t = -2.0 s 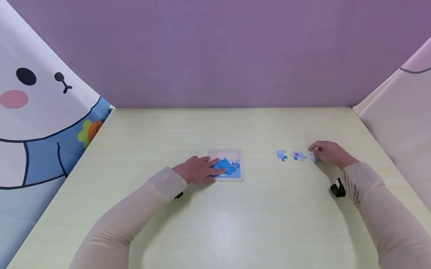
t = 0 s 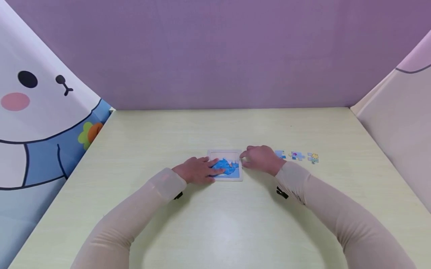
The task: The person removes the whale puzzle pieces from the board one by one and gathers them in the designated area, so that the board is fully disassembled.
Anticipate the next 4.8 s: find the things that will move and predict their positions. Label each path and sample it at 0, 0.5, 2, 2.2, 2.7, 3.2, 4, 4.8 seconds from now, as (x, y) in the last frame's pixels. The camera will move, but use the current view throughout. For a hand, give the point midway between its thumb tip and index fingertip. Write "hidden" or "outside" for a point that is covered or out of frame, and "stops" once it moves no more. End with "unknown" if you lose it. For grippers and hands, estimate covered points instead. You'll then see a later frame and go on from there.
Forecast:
blue and lilac puzzle piece: (234, 166) (234, 166) (234, 165) (234, 166) (234, 166) (244, 164) (268, 167) (294, 169)

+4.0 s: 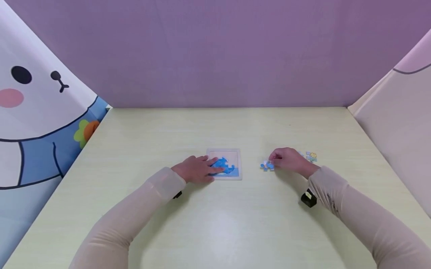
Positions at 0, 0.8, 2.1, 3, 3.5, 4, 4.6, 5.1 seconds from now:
blue and lilac puzzle piece: (267, 166) (293, 168) (319, 172) stops
right hand: (270, 162) (296, 164) (322, 170) (319, 170) (318, 172) unknown

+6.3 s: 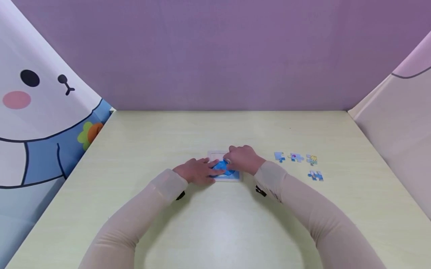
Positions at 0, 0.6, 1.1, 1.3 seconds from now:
right hand: (225, 165) (224, 162) (224, 157) (224, 155)

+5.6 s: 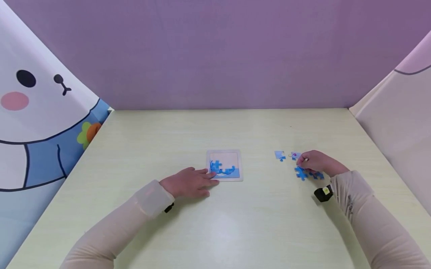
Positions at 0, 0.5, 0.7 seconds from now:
right hand: (298, 167) (293, 164) (283, 160)

